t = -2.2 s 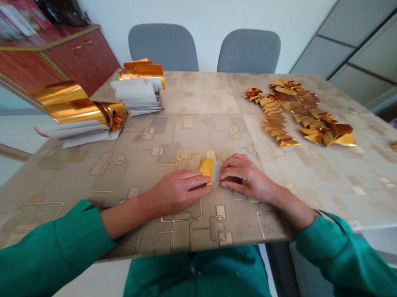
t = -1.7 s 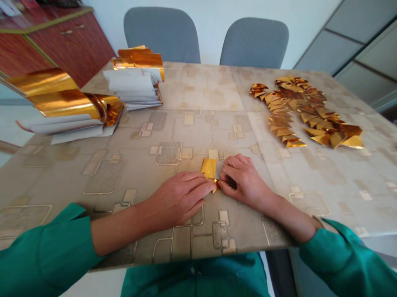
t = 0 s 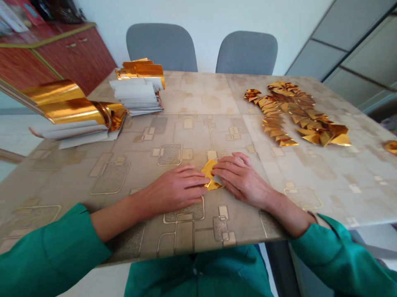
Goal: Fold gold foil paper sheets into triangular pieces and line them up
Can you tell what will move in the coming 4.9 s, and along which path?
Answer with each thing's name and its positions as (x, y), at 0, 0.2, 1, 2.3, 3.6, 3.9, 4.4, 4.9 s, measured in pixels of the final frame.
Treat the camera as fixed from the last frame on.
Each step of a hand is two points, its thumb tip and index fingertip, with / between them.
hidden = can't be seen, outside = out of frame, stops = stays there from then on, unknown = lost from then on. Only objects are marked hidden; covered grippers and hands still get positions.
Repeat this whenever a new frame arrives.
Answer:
small folded gold foil paper: (211, 175) (210, 175) (209, 176) (206, 172) (211, 167) stops
left hand: (202, 198)/(206, 192) (198, 189)/(203, 188) (191, 184)/(197, 183) (197, 178)/(198, 171) (213, 186)/(205, 182) (209, 177)/(204, 180) (207, 175)/(203, 178) (211, 180)/(211, 180)
right hand: (221, 180)/(211, 175) (218, 186)/(213, 179) (212, 190)/(206, 171) (213, 193)/(210, 175) (216, 180)/(216, 181) (214, 176)/(216, 178) stops

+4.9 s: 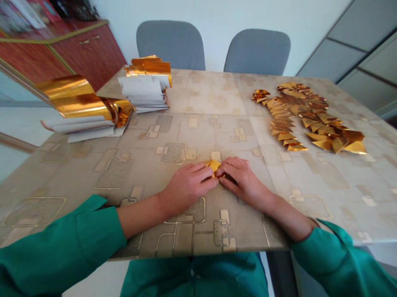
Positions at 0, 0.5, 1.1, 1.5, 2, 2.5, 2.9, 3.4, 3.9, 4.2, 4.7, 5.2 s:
left hand: (214, 182)/(214, 181) (212, 190)/(213, 185) (215, 181)/(212, 181) (212, 178)/(211, 178) (215, 182)/(218, 177) (208, 180)/(210, 175) (210, 175)/(208, 174) (205, 193)/(211, 188) (203, 201)/(211, 189) (204, 202)/(212, 191) (205, 203)/(218, 187) (205, 202)/(216, 189)
right hand: (219, 177)/(219, 179) (227, 188)/(218, 184) (224, 179)/(219, 178) (226, 176)/(220, 174) (222, 183)/(217, 178) (220, 181)/(217, 178) (220, 188)/(215, 174) (222, 187)/(219, 187) (223, 187)/(221, 186) (217, 181)/(220, 182) (215, 179)/(222, 181) (215, 177)/(224, 173)

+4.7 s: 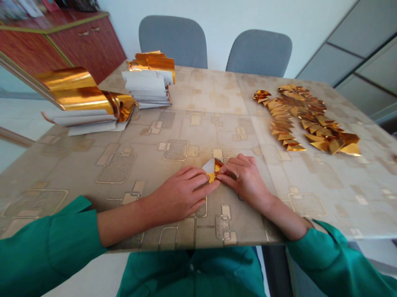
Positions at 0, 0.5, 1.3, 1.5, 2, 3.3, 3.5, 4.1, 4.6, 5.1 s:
small folded gold foil paper: (213, 170) (215, 170) (215, 169) (214, 170) (211, 169) (209, 162) stops
left hand: (206, 199)/(219, 184) (206, 198)/(217, 186) (206, 198)/(217, 186) (207, 196)/(212, 186) (203, 177)/(203, 176) (203, 168)/(203, 169) (201, 164)/(203, 163) (201, 163)/(199, 164) (204, 164)/(207, 162) (204, 164)/(208, 163)
right hand: (216, 176)/(223, 178) (216, 174)/(225, 170) (224, 172)/(225, 161) (223, 174)/(219, 170) (217, 180)/(213, 179) (218, 167)/(215, 169) (216, 163)/(215, 166) (213, 159)/(213, 159) (216, 158)/(216, 155) (214, 162)/(213, 160)

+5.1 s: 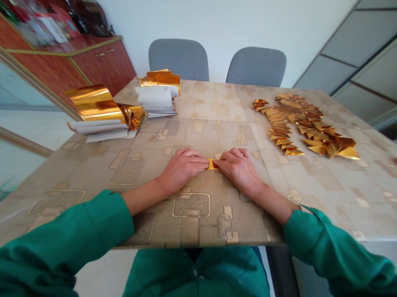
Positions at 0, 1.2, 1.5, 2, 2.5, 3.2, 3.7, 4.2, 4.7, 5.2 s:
small folded gold foil paper: (212, 164) (213, 163) (210, 162) (212, 164) (212, 165) (211, 164) (219, 158) (220, 156) stops
left hand: (206, 167)/(211, 166) (207, 170)/(210, 168) (203, 171)/(209, 169) (196, 171)/(208, 169) (199, 172)/(211, 168) (193, 173)/(206, 166) (211, 164)/(214, 161) (217, 161)/(222, 155) stops
right hand: (216, 165)/(215, 164) (217, 163)/(218, 167) (214, 163)/(216, 161) (217, 163)/(216, 162) (216, 167)/(213, 163) (217, 169)/(215, 165) (219, 162)/(218, 153) (224, 159)/(218, 156) (224, 160)/(223, 149) (227, 156)/(224, 153)

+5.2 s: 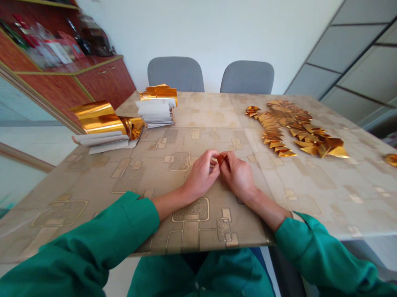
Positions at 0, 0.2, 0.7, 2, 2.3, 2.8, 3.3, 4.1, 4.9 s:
small folded gold foil paper: (219, 160) (218, 160) (218, 160) (218, 165) (217, 164) (218, 164) (217, 164) (248, 159) (291, 158)
left hand: (216, 166)/(220, 158) (222, 165)/(218, 158) (213, 164)/(216, 160) (216, 167)/(216, 166) (211, 166)/(215, 166) (212, 166)/(216, 166) (211, 165)/(215, 163) (215, 165)/(217, 156) (216, 167)/(221, 165)
right hand: (224, 161)/(221, 158) (223, 161)/(220, 160) (222, 164)/(221, 159) (224, 166)/(222, 166) (224, 168)/(221, 166) (224, 167)/(221, 165) (227, 167)/(223, 162) (257, 158)/(259, 159) (298, 160)/(302, 160)

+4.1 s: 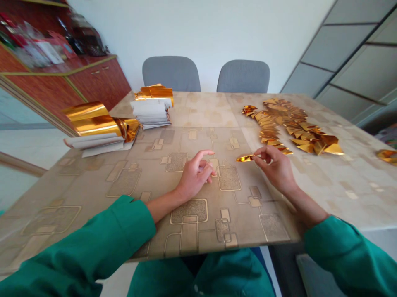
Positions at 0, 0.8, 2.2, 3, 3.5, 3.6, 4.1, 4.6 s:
small folded gold foil paper: (246, 158) (288, 156) (284, 149) (298, 158) stops
left hand: (212, 165)/(215, 156) (214, 167)/(219, 165) (214, 172)/(222, 173) (201, 167)/(209, 169) (193, 165)/(200, 167) (194, 165)/(201, 167) (178, 160)/(186, 161) (152, 147)/(161, 144)
right hand: (254, 157)/(257, 158) (295, 158)/(299, 158) (274, 157)/(274, 158) (259, 147)/(256, 142) (264, 156)/(261, 150) (262, 155)/(260, 148) (262, 151)/(258, 150) (233, 149)/(239, 162)

